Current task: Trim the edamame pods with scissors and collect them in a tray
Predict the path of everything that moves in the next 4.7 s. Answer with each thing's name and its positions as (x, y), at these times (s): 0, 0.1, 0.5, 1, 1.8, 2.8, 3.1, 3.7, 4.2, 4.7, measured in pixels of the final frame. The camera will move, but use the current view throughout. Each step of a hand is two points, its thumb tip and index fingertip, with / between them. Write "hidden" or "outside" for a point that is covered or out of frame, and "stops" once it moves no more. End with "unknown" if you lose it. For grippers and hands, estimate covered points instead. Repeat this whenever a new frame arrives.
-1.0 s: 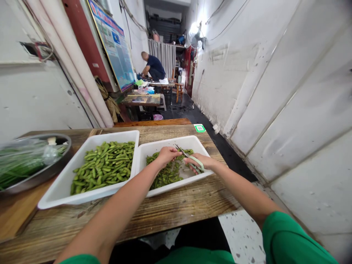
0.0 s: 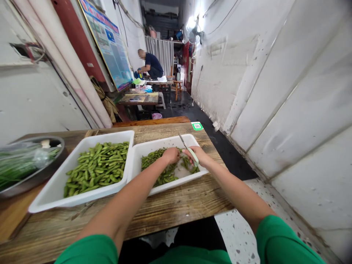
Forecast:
scissors with pale handles: (190, 150) (187, 153) (185, 157) (186, 156) (184, 158) (190, 148) (189, 147) (186, 156) stops
green edamame pod: (180, 153) (177, 152) (171, 152) (167, 150) (171, 150) hidden hidden hidden hidden hidden
green edamame pod: hidden hidden hidden hidden hidden hidden (182, 155) (173, 149) (173, 150) (171, 151)
left hand: (178, 158)/(178, 158) (177, 156)/(177, 156) (175, 152)/(173, 152) (172, 150)/(168, 150) (174, 151)/(172, 154) unknown
right hand: (181, 153)/(187, 156) (180, 156)/(186, 158) (179, 162)/(185, 164) (180, 161)/(187, 162) (179, 163)/(184, 164) (184, 150)/(185, 151) (183, 150)/(184, 151) (181, 159)/(186, 160) (179, 162)/(187, 165) (179, 163)/(187, 164)

